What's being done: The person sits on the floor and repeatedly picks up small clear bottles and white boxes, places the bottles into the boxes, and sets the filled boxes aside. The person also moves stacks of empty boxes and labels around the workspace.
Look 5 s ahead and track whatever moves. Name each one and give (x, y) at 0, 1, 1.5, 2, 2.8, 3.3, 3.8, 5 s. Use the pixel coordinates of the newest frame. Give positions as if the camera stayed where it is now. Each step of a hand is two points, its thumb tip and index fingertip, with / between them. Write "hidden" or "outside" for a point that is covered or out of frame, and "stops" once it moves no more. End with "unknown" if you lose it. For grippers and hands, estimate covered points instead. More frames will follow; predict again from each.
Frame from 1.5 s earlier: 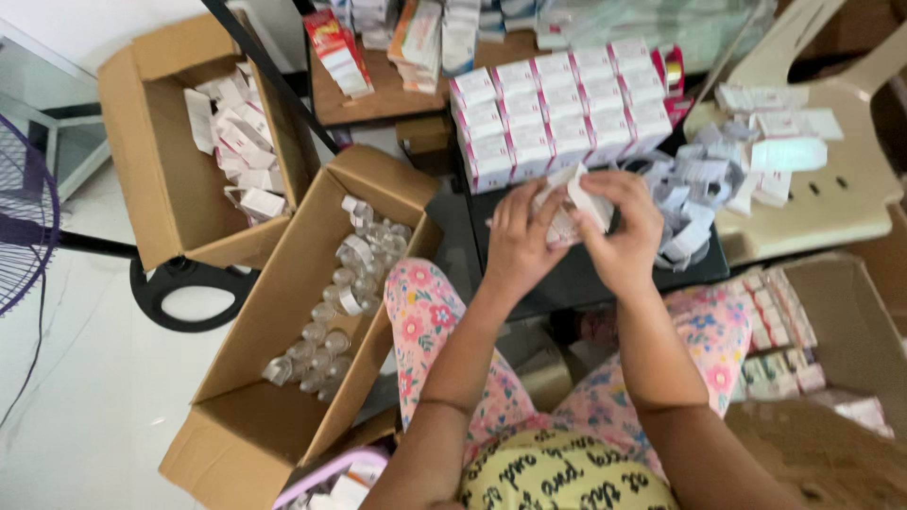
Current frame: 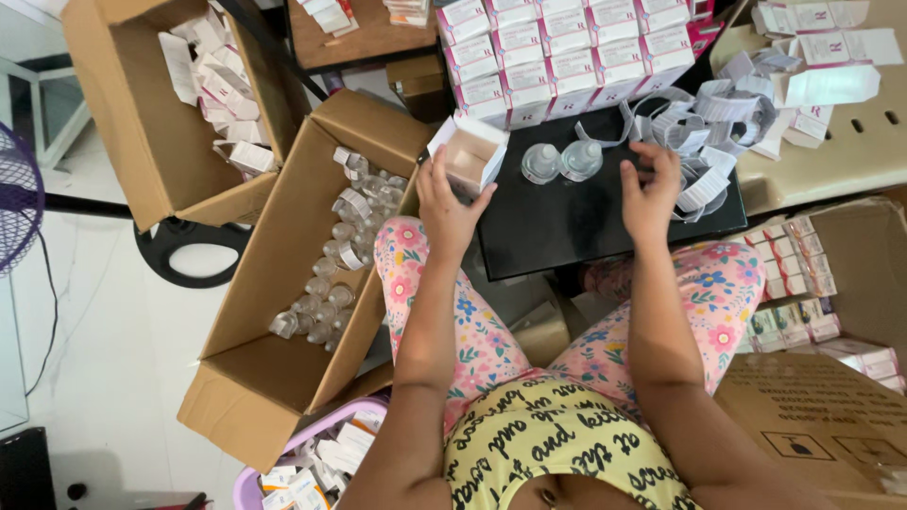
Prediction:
white and pink medicine box: (469, 156) (488, 168) (486, 167) (502, 182) (557, 200) (564, 199) (540, 196) (546, 211)
small clear bottle: (581, 160) (581, 160) (595, 167) (613, 218) (604, 196) (603, 187) (596, 196) (546, 221)
left hand: (494, 185)/(439, 145) (509, 204)/(462, 155) (508, 202)/(459, 152) (526, 204)/(470, 176) (567, 231)/(531, 184) (574, 228)/(538, 183) (541, 220)/(523, 176) (537, 243)/(531, 175)
right hand: (627, 166)/(636, 150) (628, 153)/(624, 141) (583, 186)/(597, 149) (627, 240)/(596, 205) (604, 222)/(589, 179) (598, 213)/(609, 168) (583, 229)/(604, 172) (569, 228)/(527, 213)

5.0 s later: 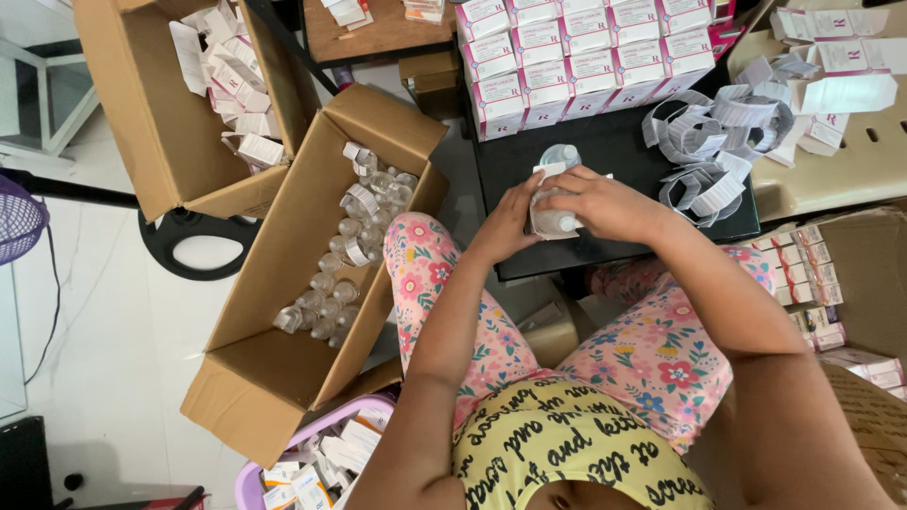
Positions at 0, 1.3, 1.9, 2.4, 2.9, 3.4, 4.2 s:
white and pink medicine box: (554, 208) (555, 206) (548, 209) (557, 212) (595, 225) outside outside
left hand: (542, 240)/(540, 171) (555, 220)/(544, 184) (540, 243)/(535, 187) (556, 242)/(536, 191) (602, 264)/(563, 210) (622, 245)/(604, 201) (619, 242)/(617, 213)
right hand: (576, 227)/(536, 209) (572, 202)/(581, 190) (530, 240)/(543, 205) (545, 249)/(553, 219) (602, 260)/(631, 196) outside (827, 107)/(834, 134)

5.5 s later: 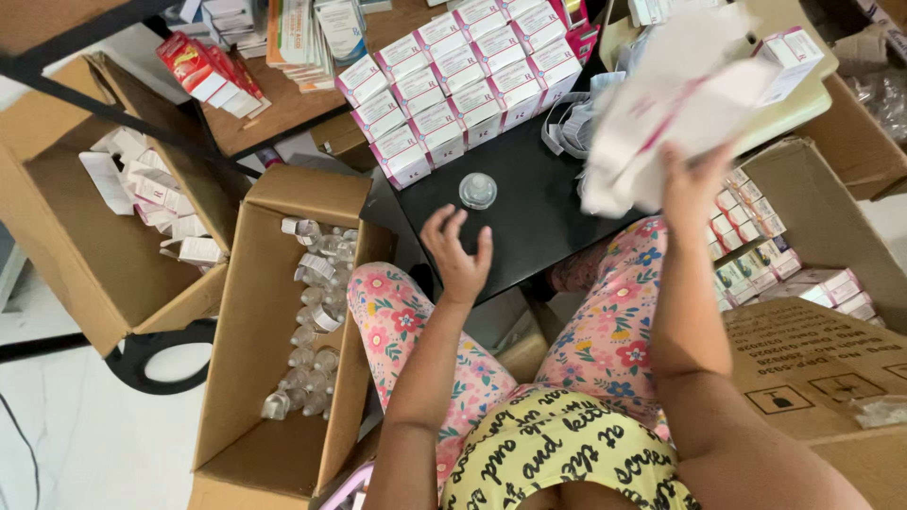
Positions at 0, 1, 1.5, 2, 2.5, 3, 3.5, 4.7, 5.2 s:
flattened white and pink cartons: (666, 111) (541, 198) (548, 207) stops
flattened white and pink carton: (663, 10) (663, 10) (663, 10) (663, 10) (663, 10) (663, 10) (663, 10) (663, 10) (693, 10)
tangle of label strips: (578, 127) (578, 127) (619, 136) (620, 131) (593, 127) (563, 152) (564, 138) stops
small curled label strip: hidden hidden hidden hidden (659, 103) (682, 123) (660, 93) hidden hidden
left hand: (486, 229)/(462, 211) (531, 256)/(500, 228) (520, 235)/(483, 212) (518, 232)/(484, 210) (518, 232)/(485, 206) (521, 230)/(501, 208) (504, 231)/(500, 224) (515, 196)/(502, 168) (467, 194)/(446, 178)
right hand: (667, 152)/(732, 125) (643, 113)/(660, 97) (658, 118)/(621, 63) (656, 98)/(646, 73) (608, 137)/(608, 113) (534, 176)/(536, 130) (648, 99)/(693, 61) (664, 64)/(669, 59) (641, 50)/outside

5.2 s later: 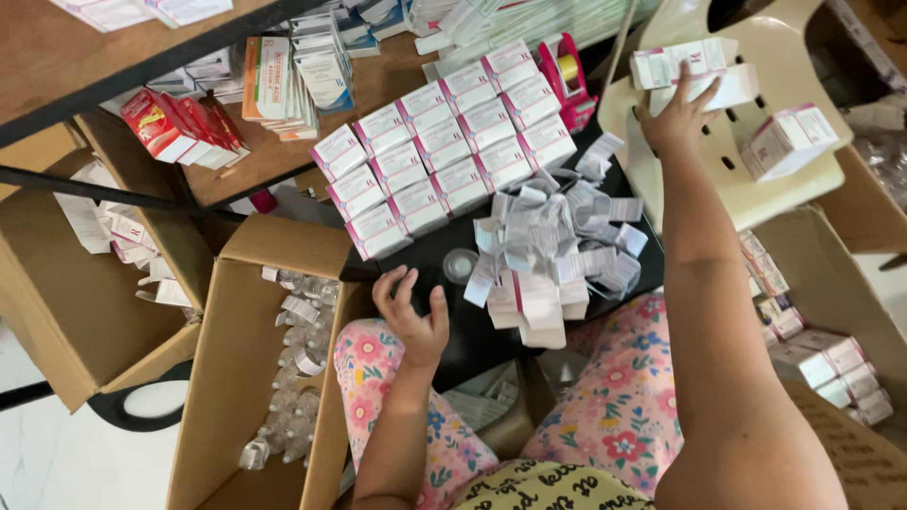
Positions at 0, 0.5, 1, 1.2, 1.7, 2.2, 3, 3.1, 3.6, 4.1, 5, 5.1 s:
small clear bottle: (459, 265) (459, 265) (461, 255) (449, 248) (439, 249) (451, 250) stops
flattened white and pink carton: (692, 74) (720, 81) (686, 208) (570, 262) (504, 327) (476, 320) stops
pair of white and pink medicine boxes: (367, 211) (367, 211) (367, 211) (367, 211) (367, 211) (367, 211) (367, 211) (367, 211) (367, 211) (374, 207) (338, 238) (366, 210)
left hand: (437, 286)/(413, 271) (428, 277)/(407, 263) (471, 270)/(455, 234) (460, 260)/(438, 231) (455, 263)/(427, 233) (445, 299)/(408, 263) (476, 313)/(417, 265) (476, 310)/(411, 264) (431, 270)/(357, 244) (414, 248)/(361, 222) (353, 247)/(340, 232) (350, 254)/(341, 230)
right hand: (636, 109)/(689, 62) (724, 100)/(717, 101) (767, 226)/(744, 175) (637, 261)/(615, 233) (546, 343)/(531, 334) (509, 332)/(496, 324) (507, 341)/(506, 342) (509, 339)/(508, 339) (403, 261)/(382, 208) (410, 237)/(359, 176) (395, 263)/(328, 240) (429, 252)/(359, 207)

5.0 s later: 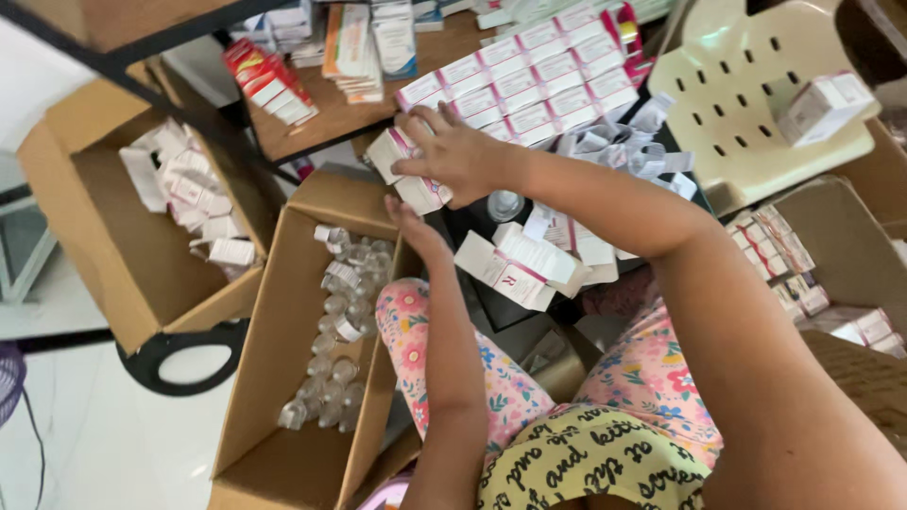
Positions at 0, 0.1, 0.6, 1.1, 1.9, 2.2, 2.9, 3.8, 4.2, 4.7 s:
white and pink medicine box: (825, 109) (825, 109) (825, 109) (825, 109) (814, 100) (815, 58) (799, 46) stops
pair of white and pink medicine boxes: (410, 170) (443, 136) (723, 19) (763, 61) (773, 47) (773, 47) (775, 35) (754, 26) stops
white and pink medicine box: (421, 95) (421, 95) (421, 95) (421, 95) (421, 95) (421, 95) (421, 95) (421, 95) (395, 93) (772, 84)
left hand: (401, 205)/(387, 194) (402, 207)/(390, 189) (415, 198)/(404, 182) (409, 195)/(401, 182) (407, 195)/(400, 181) (406, 194)/(400, 182) (400, 196)/(398, 183) (406, 202)/(395, 192) (431, 194)/(401, 186) (439, 182)/(414, 173)
right hand: (456, 201)/(400, 171) (493, 185)/(438, 132) (729, 86)/(731, 4) (733, 84)/(766, 18) (791, 112)/(859, 58) (791, 92)/(860, 48) (741, 69)/(745, 65) (458, 111)/(434, 81) (414, 110)/(388, 64) (751, 105)/(809, 60)

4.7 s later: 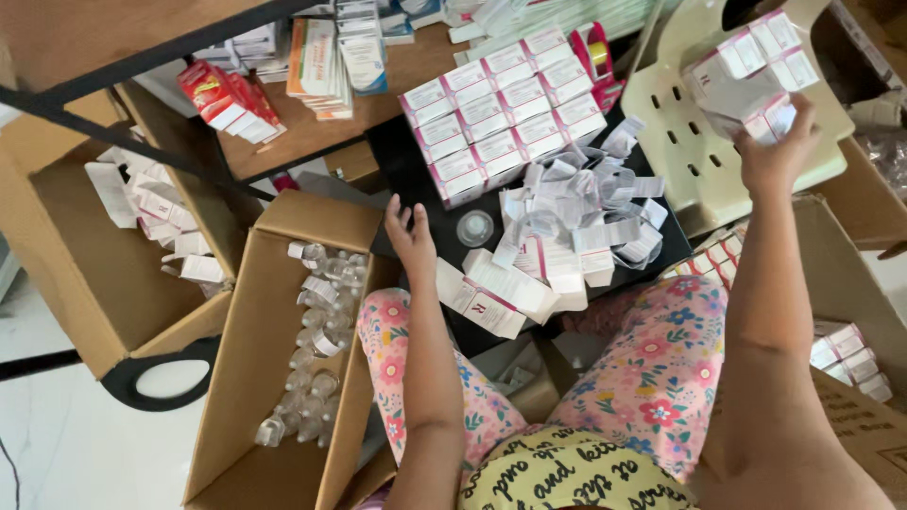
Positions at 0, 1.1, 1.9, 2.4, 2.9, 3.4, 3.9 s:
white and pink medicine box: (754, 116) (750, 91) stops
white and pink medicine box: (441, 136) (441, 136) (427, 149) (422, 156) (420, 135) (731, 121) (720, 112)
white and pink medicine box: (458, 176) (458, 176) (450, 188) (462, 196) (464, 177) (456, 178) (437, 183)
left hand: (419, 209)/(395, 199) (412, 210)/(393, 200) (421, 203)/(409, 194) (416, 204)/(409, 193) (463, 208)/(425, 179) (470, 206)/(427, 177) (452, 208)/(406, 190)
right hand: (733, 138)/(790, 95) (471, 194)/(436, 143) (459, 205)/(401, 162) (458, 206)/(417, 192) (445, 157)/(417, 151) (734, 142)/(746, 107) (692, 144)/(739, 97)

